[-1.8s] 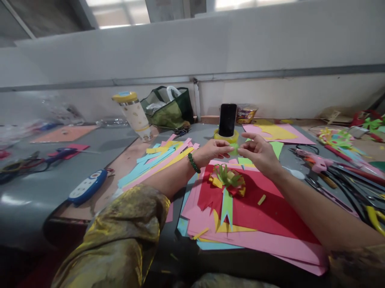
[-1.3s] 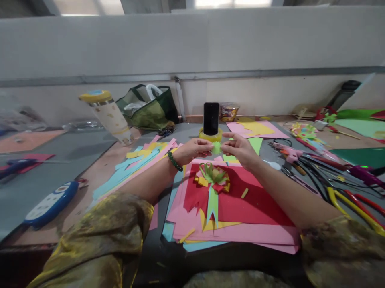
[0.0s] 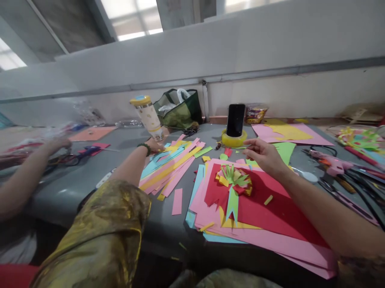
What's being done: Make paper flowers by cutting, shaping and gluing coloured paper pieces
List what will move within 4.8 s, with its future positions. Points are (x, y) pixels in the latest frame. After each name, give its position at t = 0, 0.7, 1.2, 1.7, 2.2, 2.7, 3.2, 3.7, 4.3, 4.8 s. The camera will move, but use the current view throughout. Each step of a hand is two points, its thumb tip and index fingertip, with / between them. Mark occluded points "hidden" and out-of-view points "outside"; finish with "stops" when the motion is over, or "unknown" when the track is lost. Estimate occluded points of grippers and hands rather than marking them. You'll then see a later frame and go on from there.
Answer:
small green paper piece: (241, 150) (255, 142) (273, 167) (295, 196) (295, 196) (295, 196) (295, 196) hidden hidden hidden
yellow paper strip with drawn circles: (169, 149) (188, 112) (289, 152) (248, 138) (250, 141) (250, 140) (269, 136) outside outside (309, 242)
left hand: (169, 141)/(166, 140) (178, 118)/(175, 112) (264, 191)/(253, 182) (243, 156)/(228, 153) (248, 160)/(233, 157) (247, 162)/(237, 160) (265, 167)/(251, 162) (347, 196)/(307, 182) (335, 226)/(316, 213) (359, 218)/(313, 209)
right hand: (241, 151)/(243, 145) (249, 129)/(250, 136) (268, 173)/(272, 154) outside outside unknown

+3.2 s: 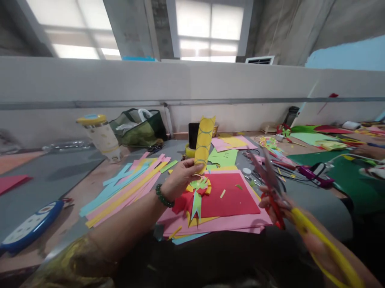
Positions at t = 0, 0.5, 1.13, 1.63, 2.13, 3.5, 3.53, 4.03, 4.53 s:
yellow paper strip with drawn circles: (204, 144) (242, 147) (252, 170) (224, 201) (236, 205) (236, 210) (236, 210) (225, 208) (212, 206)
scissors with yellow and red handles: (320, 210) (272, 214) (329, 182) (277, 181) (279, 209) (276, 210) (275, 210) (276, 214) (291, 209)
left hand: (211, 166)/(204, 165) (247, 172)/(236, 171) (247, 192)/(241, 189) (252, 182)/(239, 186) (247, 170)/(235, 172) (248, 177)/(235, 181) (248, 177)/(235, 181) (251, 177)/(238, 180) (252, 186)/(236, 190)

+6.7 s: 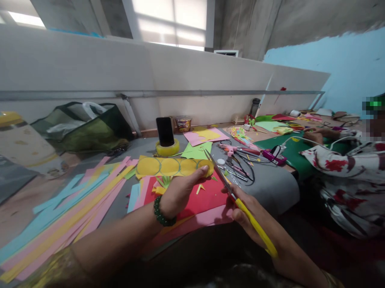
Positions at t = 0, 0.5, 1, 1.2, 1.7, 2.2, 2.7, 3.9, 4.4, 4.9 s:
yellow paper strip with drawn circles: (174, 167) (176, 168) (176, 167) (177, 162) (182, 152) (198, 149) (203, 149) (222, 150) (232, 161) (237, 167)
scissors with yellow and red handles: (238, 202) (238, 201) (241, 202) (241, 203) (242, 204) (246, 207) (248, 209) (253, 212) stops
left hand: (212, 166)/(209, 172) (210, 167)/(211, 176) (211, 170)/(210, 178) (213, 169)/(208, 180) (215, 166)/(207, 173) (220, 169)/(208, 178) (221, 172)/(210, 182) (217, 174)/(204, 185) (217, 176)/(201, 187) (216, 172)/(203, 184)

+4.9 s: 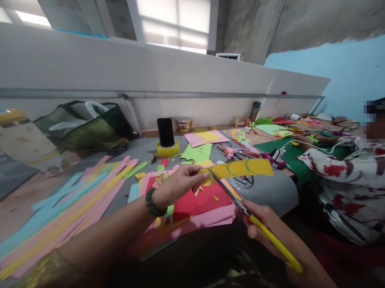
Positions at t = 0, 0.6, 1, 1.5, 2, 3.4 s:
yellow paper strip with drawn circles: (236, 169) (235, 185) (230, 187) (223, 183) (219, 177) (215, 177)
scissors with yellow and red handles: (250, 217) (249, 214) (241, 208) (235, 197) (233, 191) (256, 186)
left hand: (216, 174)/(202, 185) (213, 173)/(200, 183) (211, 173)/(198, 180) (206, 173)/(192, 176) (202, 174)/(193, 174) (202, 195)/(206, 199)
right hand: (249, 233)/(234, 224) (247, 227)/(233, 220) (233, 212)/(226, 212) (233, 199)/(228, 208) (226, 187)/(234, 203) (249, 177)/(237, 184)

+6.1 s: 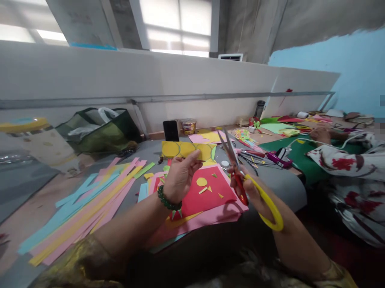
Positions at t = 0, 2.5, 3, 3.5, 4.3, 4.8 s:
yellow paper strip with drawn circles: (186, 150) (191, 153) (194, 149) (204, 152) (209, 155) (211, 153)
scissors with yellow and red handles: (247, 181) (243, 195) (246, 198) (249, 201) stops
left hand: (204, 150)/(192, 156) (211, 156)/(200, 162) (211, 157)/(204, 157) (217, 164)/(211, 164) (220, 171)/(216, 165) (220, 165)/(213, 171)
right hand: (246, 180)/(226, 176) (240, 195)/(227, 192) unknown

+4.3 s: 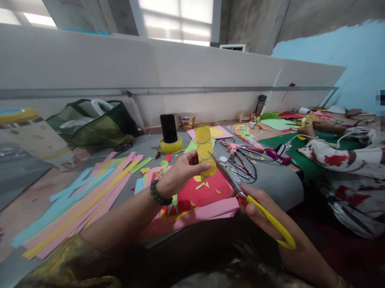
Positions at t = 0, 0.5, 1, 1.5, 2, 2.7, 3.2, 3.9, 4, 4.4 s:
yellow paper strip with drawn circles: (206, 150) (208, 148) (214, 149) (218, 154) (220, 158) (219, 160) (220, 163) (221, 167) (220, 167) (221, 171)
scissors with yellow and red handles: (248, 199) (248, 200) (251, 202) (252, 205) (252, 207) (251, 206) stops
left hand: (217, 167)/(213, 160) (217, 161)/(210, 167) (218, 163)/(207, 171) (216, 164)/(204, 172) (216, 167)/(205, 174) (219, 169)/(203, 177) (217, 169)/(204, 177) (216, 172)/(205, 177) stops
right hand: (245, 205)/(233, 202) (241, 203)/(230, 195) (246, 209)/(227, 194) (249, 210)/(234, 207) (250, 214)/(232, 208) (249, 215)/(236, 208) (242, 211)/(232, 206) (248, 217)/(234, 211) (249, 218)/(234, 211) (244, 213)/(231, 208)

